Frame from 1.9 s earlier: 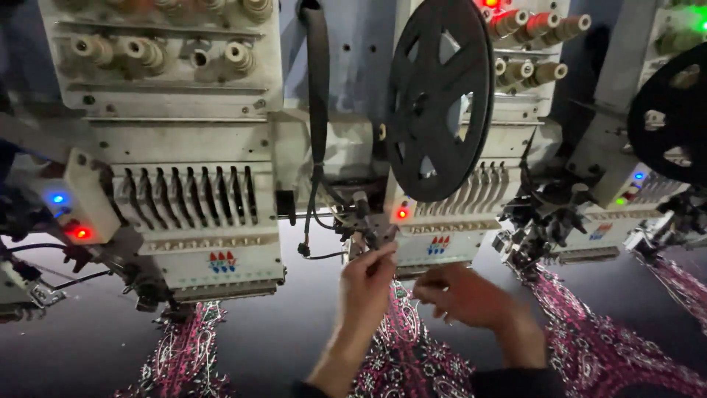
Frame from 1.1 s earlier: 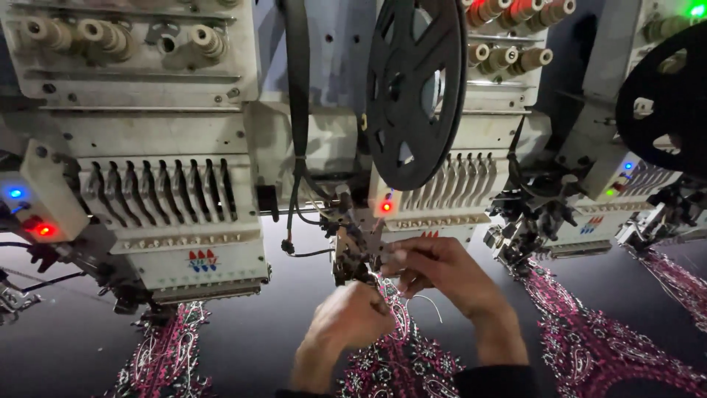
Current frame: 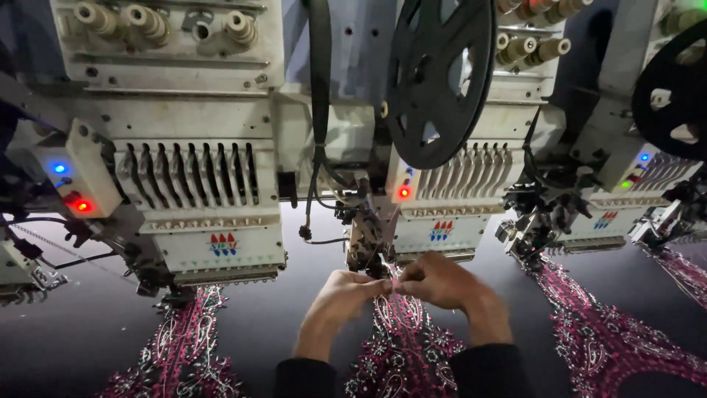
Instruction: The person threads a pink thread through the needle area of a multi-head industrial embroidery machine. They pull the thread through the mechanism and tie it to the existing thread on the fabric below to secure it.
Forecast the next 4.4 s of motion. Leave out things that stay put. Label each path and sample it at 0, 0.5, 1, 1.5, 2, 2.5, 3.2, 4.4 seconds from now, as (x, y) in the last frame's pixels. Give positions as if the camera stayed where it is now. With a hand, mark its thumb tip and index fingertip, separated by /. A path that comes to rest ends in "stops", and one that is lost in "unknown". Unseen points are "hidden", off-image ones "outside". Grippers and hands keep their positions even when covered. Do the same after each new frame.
thin pale thread: (394, 286) (401, 258) (401, 258) (398, 262) (394, 290) (395, 275) stops
left hand: (393, 282)/(389, 292) (394, 265)/(385, 280) (392, 265)/(402, 264) (399, 265)/(389, 279) (380, 290)/(382, 299) (382, 279)/(390, 284) (384, 281)/(395, 281) (383, 280)/(392, 271)
right hand: (395, 289)/(397, 296) (413, 249)/(406, 253) (415, 249)/(410, 250) (408, 257)/(402, 254) (397, 296)/(389, 292) (404, 279)/(409, 293) stops

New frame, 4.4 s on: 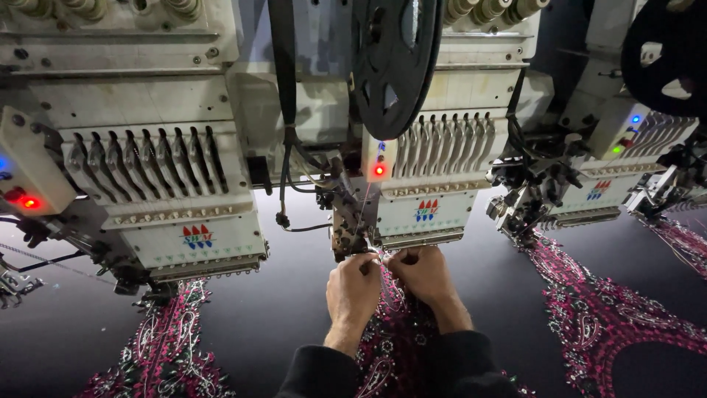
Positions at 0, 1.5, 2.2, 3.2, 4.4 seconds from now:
thin pale thread: (383, 258) (383, 258) (386, 262) (391, 283) (396, 285)
left hand: (371, 265)/(381, 257) (375, 260)/(381, 267) (386, 299)/(392, 301) (410, 369)/(409, 372) (419, 375)/(411, 377)
right hand: (392, 262)/(397, 277) (395, 267)/(385, 253) (391, 273)/(384, 266) (396, 271)/(386, 257) (395, 266)/(398, 276)

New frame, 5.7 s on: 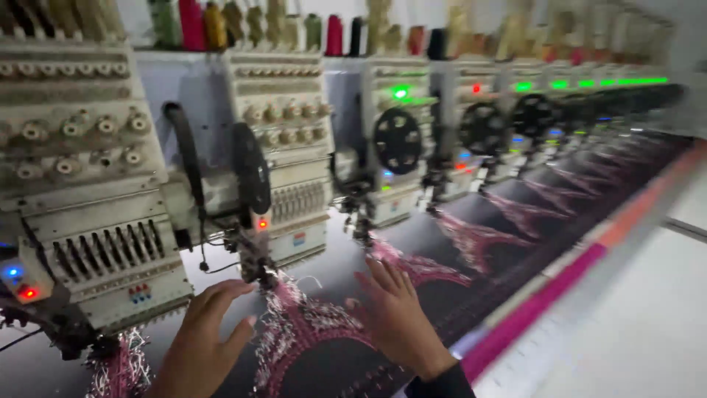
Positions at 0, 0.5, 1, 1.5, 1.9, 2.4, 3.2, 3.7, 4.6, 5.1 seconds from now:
left hand: (249, 320)/(253, 291) outside unknown
right hand: (350, 308)/(354, 280) outside unknown

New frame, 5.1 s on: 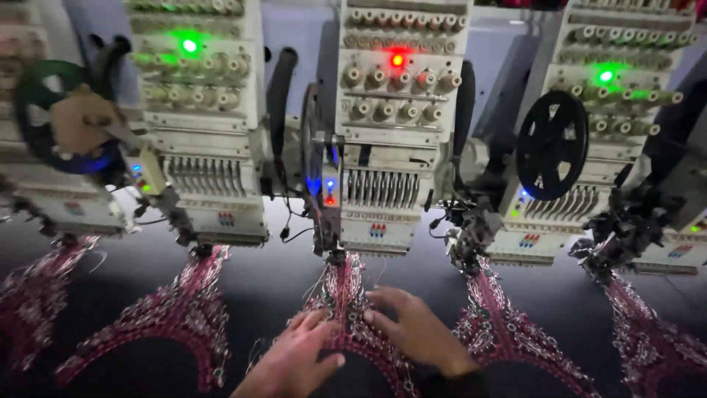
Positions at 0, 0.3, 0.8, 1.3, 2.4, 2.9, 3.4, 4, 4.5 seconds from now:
pink thread: (345, 304) (345, 304) (345, 304) (345, 304) (345, 304) (345, 304) (345, 304) (348, 286) (354, 292)
left hand: (340, 362)/(339, 330) (349, 330)/(348, 306) (381, 322)/(394, 320) (369, 322)/(381, 327) (306, 300)/(294, 290) (312, 290)/(314, 299) (304, 316)/(309, 325) (338, 306)/(341, 308) (345, 304)/(342, 313)
right hand: (364, 318)/(364, 300) (370, 280)/(380, 294) (382, 258)/(372, 260) (377, 254)/(375, 254) (363, 281)/(363, 285) (359, 303)/(358, 302) stops

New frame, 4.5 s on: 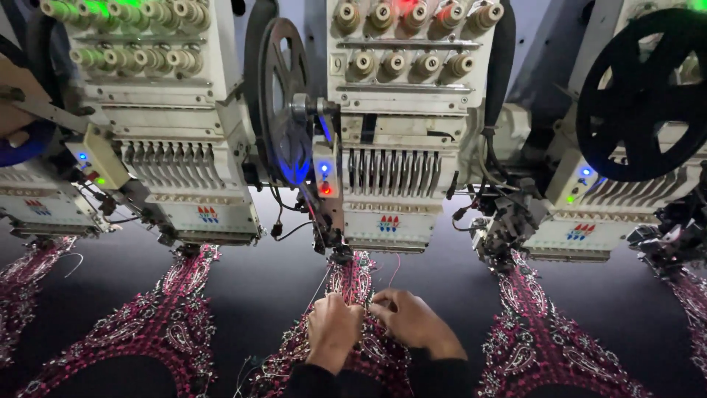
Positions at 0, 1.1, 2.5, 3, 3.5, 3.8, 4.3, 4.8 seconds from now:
pink thread: (359, 301) (352, 308) (334, 321) (341, 318) (338, 317) (350, 310) (346, 308) (337, 322)
left hand: (352, 307)/(349, 318) (348, 321)/(342, 338) (336, 350)/(318, 321) (324, 322)/(324, 324) (326, 314)/(321, 325) (334, 321)/(336, 324) (341, 302)/(345, 319) (334, 324)/(315, 324)

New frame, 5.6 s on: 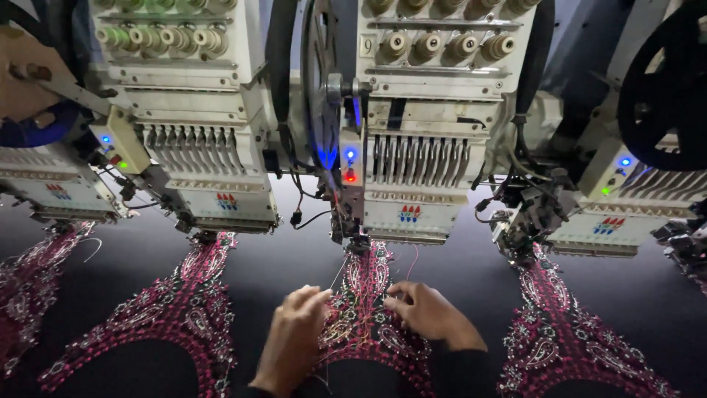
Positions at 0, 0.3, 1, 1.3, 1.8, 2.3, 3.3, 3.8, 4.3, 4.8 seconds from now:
pink thread: (348, 314) (361, 314) (356, 313) (363, 325) (356, 327) (338, 340) (336, 341) (245, 358) hidden hidden
white cord thread: (337, 274) (337, 274) (337, 274) (337, 274) (337, 274) (337, 274) (337, 274) (337, 274) (341, 263) (344, 261)
left hand: (327, 312)/(329, 301) (370, 378)/(371, 338) (331, 333)/(340, 328) (339, 341)/(360, 342) (333, 338)/(335, 342) (315, 365)/(316, 368) (330, 352)/(329, 355) (246, 336)/(252, 340) (324, 284)/(330, 285) (334, 279)/(330, 284)

